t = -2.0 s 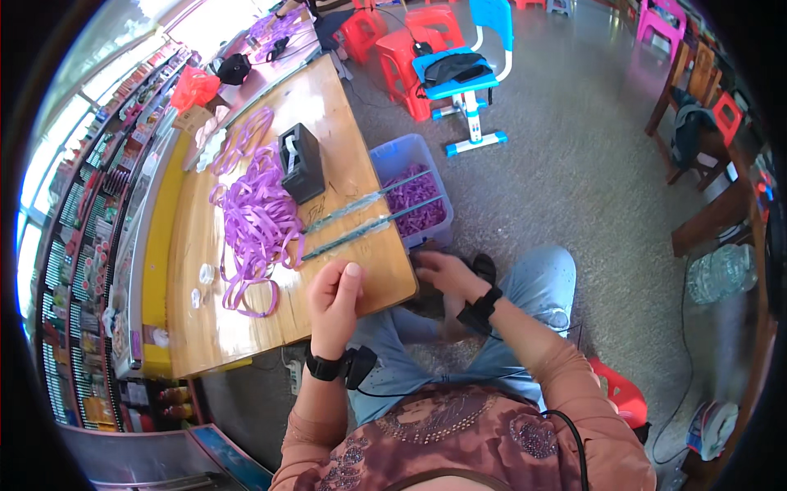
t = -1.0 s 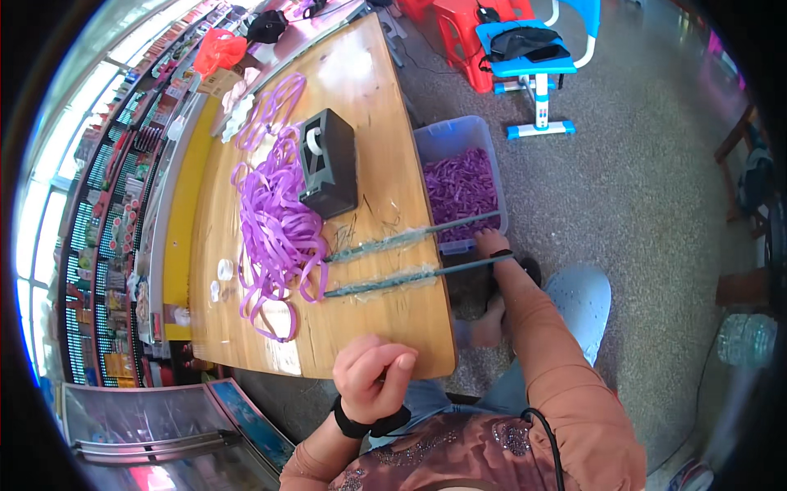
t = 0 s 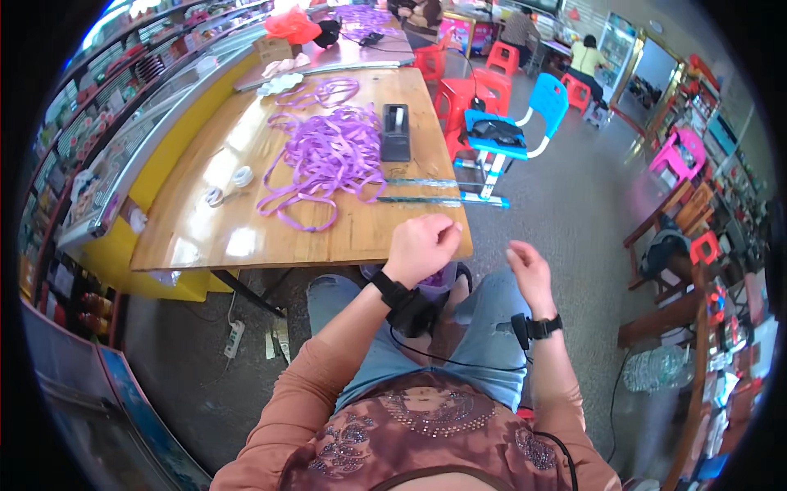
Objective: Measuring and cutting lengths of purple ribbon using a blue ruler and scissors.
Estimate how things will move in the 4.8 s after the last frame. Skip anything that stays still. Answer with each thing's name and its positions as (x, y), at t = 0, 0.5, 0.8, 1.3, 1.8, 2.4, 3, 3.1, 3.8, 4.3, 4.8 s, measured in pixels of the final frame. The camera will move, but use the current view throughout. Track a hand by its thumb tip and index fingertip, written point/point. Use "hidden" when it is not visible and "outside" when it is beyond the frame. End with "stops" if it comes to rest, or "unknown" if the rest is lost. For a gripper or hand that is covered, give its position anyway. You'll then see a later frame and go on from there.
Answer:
purple ribbon loop: hidden (368, 191) (369, 176) (395, 119) (414, 167) (483, 192) (545, 222) (540, 218) (539, 240) (512, 257) (516, 261)
left hand: (458, 228)/(448, 234) (434, 235)/(424, 243) (405, 239)/(397, 247) (406, 232)/(399, 243) (399, 215)/(399, 224) (434, 187)/(437, 208) (517, 249)/(517, 236) (525, 266)/(525, 252) (514, 271)/(519, 264) (507, 263)/(514, 248) (501, 263)/(506, 250)
right hand: (509, 256)/(511, 244) (402, 188)/(387, 181) (378, 169)/(380, 163) (417, 50)/(410, 54) (420, 89)/(412, 101) (519, 193)/(520, 208) (549, 181)/(537, 181) (550, 175)/(540, 173) (565, 198)/(558, 199) (516, 243)/(499, 242) (521, 244)/(516, 251)

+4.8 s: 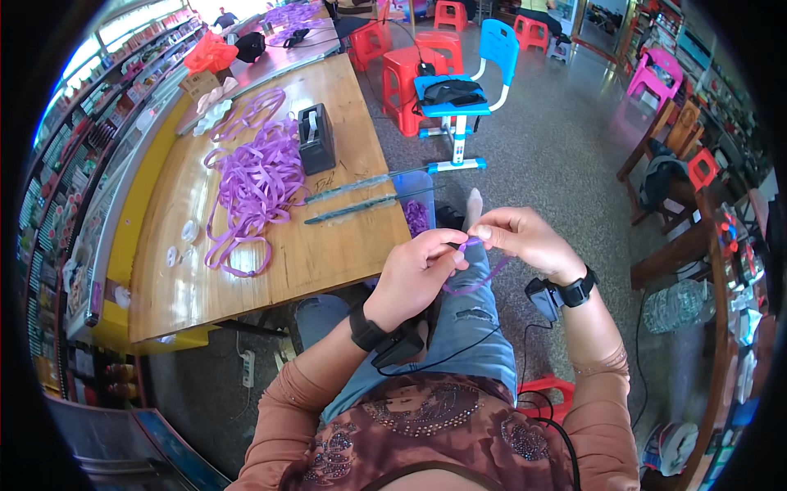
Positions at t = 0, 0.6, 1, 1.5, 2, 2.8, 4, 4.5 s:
purple ribbon loop: (475, 253) (485, 261) (487, 207) (416, 179) (410, 189) (421, 200) (452, 256) (443, 249)
left hand: (457, 258)/(463, 239) (457, 277)/(463, 259) (449, 251)/(451, 230) (399, 162)/(401, 154) (408, 175)/(410, 174) (418, 174)/(419, 169) (421, 167)/(422, 163) (426, 170)/(429, 168)
right hand: (478, 230)/(477, 237) (506, 248)/(509, 245) (488, 174)/(489, 171) (429, 165)/(427, 165) (417, 172)/(409, 173) (427, 215)/(421, 203) (466, 351)/(466, 342) (457, 337)/(455, 331)

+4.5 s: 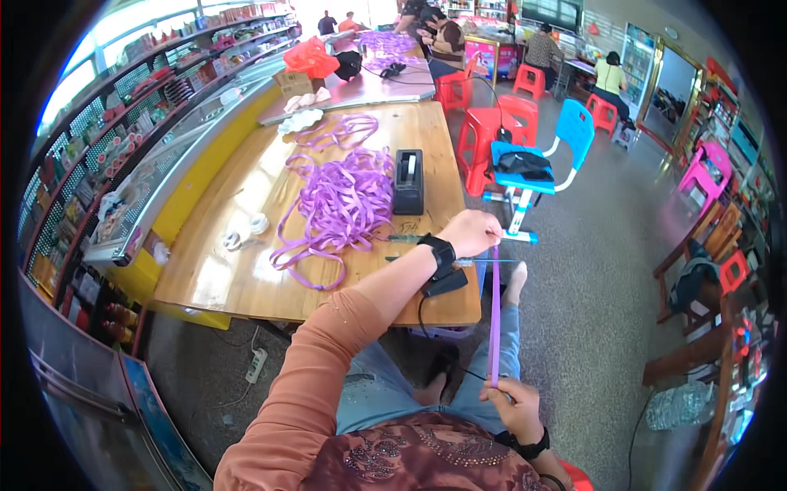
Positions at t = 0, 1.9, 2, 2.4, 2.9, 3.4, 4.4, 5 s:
left hand: (496, 239)/(498, 237) (477, 394)/(479, 394) (476, 394)/(478, 394) (474, 395)/(475, 393) (481, 399)/(479, 395) (485, 403)/(489, 394) (493, 389)/(493, 384) (485, 374)/(484, 371)
right hand: (488, 392)/(487, 386) (491, 367)/(477, 365) (490, 368)/(475, 368) (481, 365)/(471, 368) (487, 293)/(480, 295) (489, 253)/(483, 250) (494, 261)/(488, 262) (488, 268)/(483, 265)

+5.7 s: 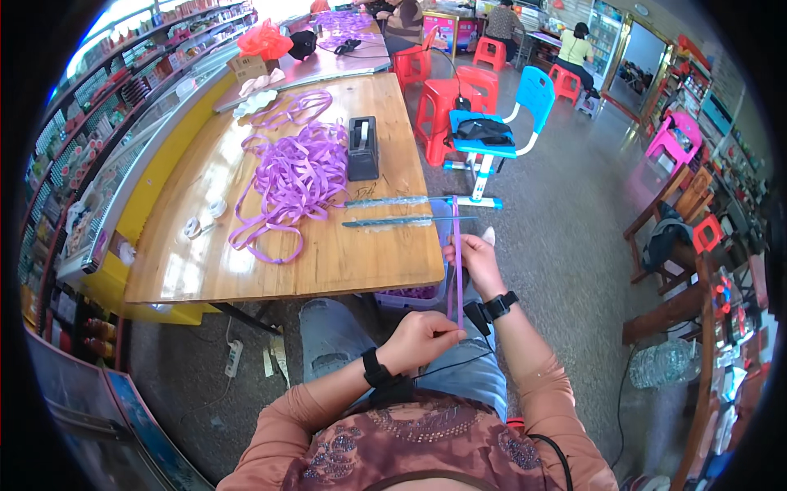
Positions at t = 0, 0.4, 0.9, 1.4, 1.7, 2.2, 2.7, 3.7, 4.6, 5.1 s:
left hand: (461, 337)/(456, 334) (458, 333)/(454, 329) (448, 323)/(450, 323) (450, 343)/(449, 339) (457, 331)/(452, 331) (456, 337)/(450, 340) stops
right hand: (457, 240)/(449, 242) (454, 298)/(448, 301) (451, 340)/(445, 345) (453, 345)/(446, 349) (454, 346)/(448, 352) (472, 315)/(467, 318) (468, 275)/(459, 281) (463, 215)/(454, 217) (460, 206)/(452, 210) (457, 222)/(452, 222)

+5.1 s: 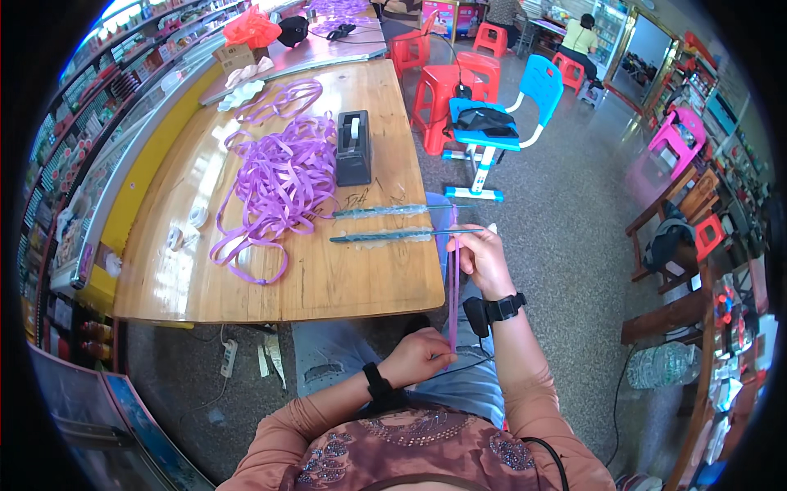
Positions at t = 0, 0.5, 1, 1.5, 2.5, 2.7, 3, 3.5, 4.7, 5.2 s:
left hand: (456, 360)/(448, 361) (456, 359)/(448, 360) (457, 357)/(449, 358) (458, 360)/(452, 359) (458, 361)/(450, 361) (457, 360)/(449, 361) (457, 362)/(451, 363) (459, 366)/(454, 369) (455, 359)/(450, 362) (461, 382)/(457, 378)
right hand: (458, 233)/(452, 231) (459, 220)/(451, 223) (457, 214)/(454, 216) (472, 247)/(469, 250) outside outside (516, 309)/(501, 306) (461, 309)/(456, 312) (451, 222)/(453, 228) (450, 226)/(457, 225)

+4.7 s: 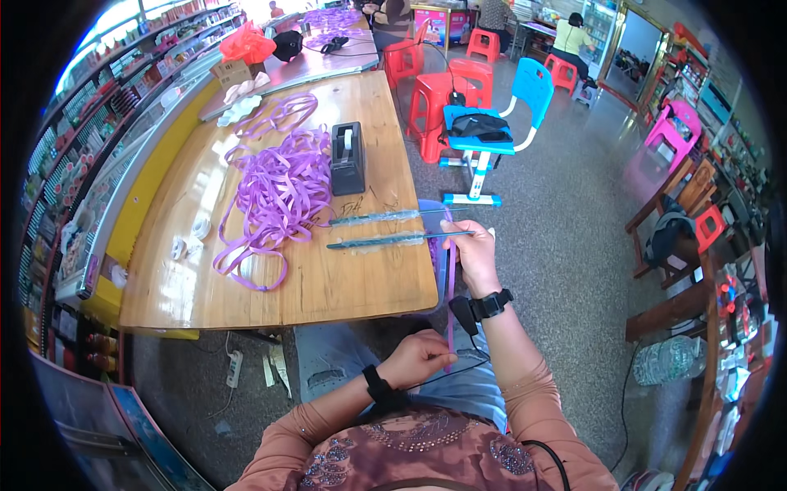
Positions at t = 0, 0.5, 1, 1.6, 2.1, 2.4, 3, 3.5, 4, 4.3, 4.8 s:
purple ribbon loop: (450, 288) (458, 295) (462, 300) (465, 304) (462, 214) (446, 181) (452, 226) (443, 239) (448, 252) (457, 262) (465, 265)
left hand: (454, 360)/(449, 363) (460, 382)/(456, 378) (466, 393)/(463, 387) (476, 392)/(481, 384) (458, 240)/(462, 218) (434, 174)/(434, 162) (451, 210)/(443, 215) (450, 208)/(435, 218) (450, 209)/(434, 217) (449, 208)/(435, 217) (453, 247)/(455, 239)
right hand: (444, 225)/(446, 231) (443, 229)/(450, 228) (447, 247)/(453, 242) (469, 276)/(469, 253) (464, 198)/(456, 189) (436, 177)/(440, 176) (443, 212)/(448, 221) (455, 239)/(450, 238) (438, 262)/(431, 275) (459, 287)/(444, 302) (468, 258)/(450, 285)

